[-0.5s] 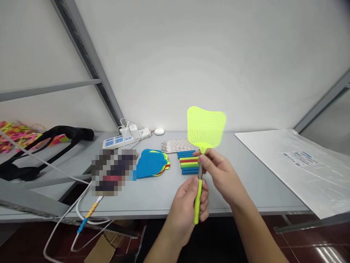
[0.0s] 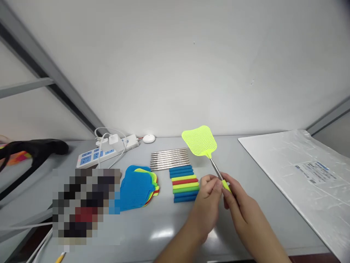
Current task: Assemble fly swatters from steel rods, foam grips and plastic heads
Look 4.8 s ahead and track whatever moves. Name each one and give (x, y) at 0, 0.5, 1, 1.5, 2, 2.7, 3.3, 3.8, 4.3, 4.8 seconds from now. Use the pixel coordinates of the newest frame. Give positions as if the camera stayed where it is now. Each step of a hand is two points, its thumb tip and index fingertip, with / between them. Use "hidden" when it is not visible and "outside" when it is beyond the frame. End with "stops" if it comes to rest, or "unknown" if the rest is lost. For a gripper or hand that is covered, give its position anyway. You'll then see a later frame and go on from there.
lime green fly swatter: (213, 164) (226, 162) (227, 169) stops
blue foam grip: (185, 199) (185, 199) (185, 199) (195, 217) (172, 224) (184, 217) (181, 215) (181, 215) hidden hidden
telescopic steel rod: hidden hidden hidden (160, 154) (162, 153) (200, 195) (189, 214) (185, 216) (180, 210) (179, 208)
left hand: (220, 180)/(230, 185) (184, 196)/(190, 186) (178, 213)/(180, 211) (187, 228)/(181, 222) (170, 221)/(166, 210) (192, 221)/(193, 215) (188, 213)/(191, 207) (186, 214)/(192, 205) (190, 216)/(193, 202) (188, 213)/(191, 201)
right hand: (224, 191)/(220, 175) (234, 179)/(233, 174) (202, 169)/(203, 166) (160, 153)/(160, 154) (156, 156)/(157, 152) (228, 149)/(214, 194) (191, 179)/(192, 228) (184, 181)/(185, 228) (154, 215)/(177, 226) (161, 203)/(178, 221)

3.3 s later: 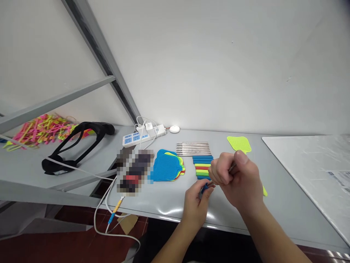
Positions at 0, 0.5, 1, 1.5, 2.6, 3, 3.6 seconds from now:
blue foam grip: (204, 189) (204, 190) hidden hidden hidden hidden (222, 196)
telescopic steel rod: (229, 172) (226, 173) (212, 178) (210, 178) (209, 176) (211, 188) (253, 181)
left hand: (211, 187)/(214, 184) (210, 187)/(215, 183) (213, 190)/(215, 182) (212, 187)/(214, 180) (213, 187)/(221, 180) (214, 190)/(221, 190) (215, 203)/(216, 209)
right hand: (232, 150)/(229, 182) (227, 151)/(223, 183) (194, 177)/(209, 189) (196, 172)/(208, 187) (195, 173)/(204, 186) (194, 182)/(206, 195) (263, 161)/(261, 183)

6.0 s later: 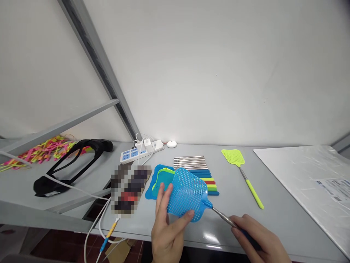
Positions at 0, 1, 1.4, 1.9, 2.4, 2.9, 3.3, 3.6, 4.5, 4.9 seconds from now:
blue foam grip: (253, 240) outside (235, 250) (221, 225) hidden hidden hidden outside hidden hidden
telescopic steel rod: (225, 218) (217, 248) (217, 203) (217, 204) (195, 208) (197, 212) (200, 216) (205, 228) (196, 213) (185, 209)
blue plastic swatter head: (188, 194) (181, 218) (203, 221) (185, 203) (154, 188) (155, 196) (165, 192) (172, 180) (168, 189) (135, 189)
left hand: (182, 216)/(197, 215) (179, 228)/(168, 214) (193, 218)/(163, 196) (195, 212)/(192, 206) (166, 191)/(169, 185) (174, 202)/(178, 197) (185, 207)/(192, 206) (185, 200)/(193, 206) (188, 202)/(194, 203) (157, 195)/(164, 194)
right hand: (236, 233)/(228, 222) outside/(221, 251) (212, 235)/(207, 233) (204, 218)/(205, 219) (205, 220)/(198, 211) (207, 223)/(199, 214) (206, 220)/(208, 241) (204, 217)/(209, 244) (200, 211)/(208, 231) (199, 217)/(206, 229)

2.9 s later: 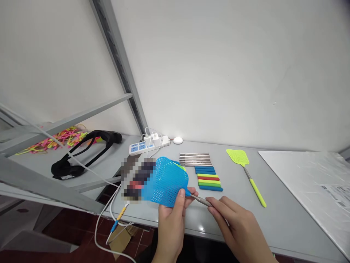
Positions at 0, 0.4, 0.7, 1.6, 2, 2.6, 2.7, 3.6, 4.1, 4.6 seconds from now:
blue foam grip: hidden hidden (240, 248) hidden hidden (259, 238) (267, 232) (323, 238) (320, 235) (302, 221)
telescopic steel rod: (203, 201) (207, 204) (213, 213) (203, 202) (192, 198) (201, 202) (190, 201) (219, 194) (209, 189) (201, 181)
blue plastic swatter head: (166, 183) (176, 179) (183, 169) (177, 178) (147, 175) (166, 179) (128, 175) (126, 155) (114, 146) (106, 133)
left hand: (183, 189)/(186, 186) (194, 193)/(200, 194) (195, 186)/(202, 193) (196, 191)/(201, 193) (167, 182)/(173, 183) (177, 187)/(184, 188) (150, 181)/(157, 184) (160, 165)/(168, 168) (160, 163)/(169, 169) (180, 164)/(187, 173)
right hand: (213, 211)/(205, 203) (213, 207)/(214, 226) (212, 203)/(215, 227) (207, 200)/(214, 218) (205, 206)/(210, 218) (204, 208)/(211, 216) (207, 212)/(216, 221) (253, 215)/(264, 224) (254, 211)/(264, 219) (246, 202)/(251, 209)

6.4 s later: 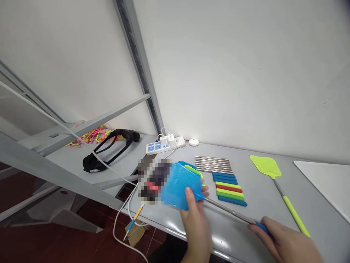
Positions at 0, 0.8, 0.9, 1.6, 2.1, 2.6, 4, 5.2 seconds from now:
blue foam grip: (265, 229) (280, 206) (278, 203) (279, 212) (281, 212) (282, 208) stops
telescopic steel rod: (232, 213) (266, 184) (263, 182) (264, 182) (266, 183) (266, 186) stops
blue plastic swatter head: (182, 187) (251, 159) (248, 161) (248, 161) (249, 161) (250, 165) stops
blue foam grip: (232, 202) (232, 202) (232, 202) (232, 202) (232, 202) (232, 202) (232, 201) outside
left hand: (187, 186)/(192, 181) (264, 214)/(272, 222) (273, 215)/(282, 220) (285, 216)/(287, 206) (284, 215)/(288, 203) (231, 209)/(233, 201) (227, 212)/(226, 201) outside
right hand: (246, 226)/(258, 236) (275, 203)/(276, 202) (274, 199)/(275, 201) (295, 206)/(292, 212) (292, 205)/(291, 212) (262, 199)/(261, 202) (300, 183)/(308, 181) unknown

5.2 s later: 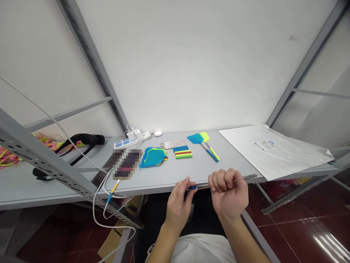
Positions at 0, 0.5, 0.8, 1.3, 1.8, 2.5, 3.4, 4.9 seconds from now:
telescopic steel rod: (227, 182) (200, 162) (181, 149) (174, 139) (178, 143) (177, 143) (179, 145) (199, 155)
blue foam grip: (192, 188) (182, 178) (178, 168) (179, 161) (180, 163) (180, 163) (181, 163) (183, 171)
left hand: (192, 192)/(190, 180) (187, 176)/(179, 166) (181, 163)/(176, 155) (182, 157)/(185, 155) (183, 158)/(188, 158) (183, 159)/(188, 157) (183, 159)/(187, 156) (174, 176)/(173, 187)
right hand: (235, 170)/(231, 188) (199, 153)/(200, 169) (175, 145)/(180, 158) (170, 137)/(170, 145) (172, 139)/(178, 150) (171, 142)/(176, 153) (173, 144)/(178, 154) (201, 143)/(202, 155)

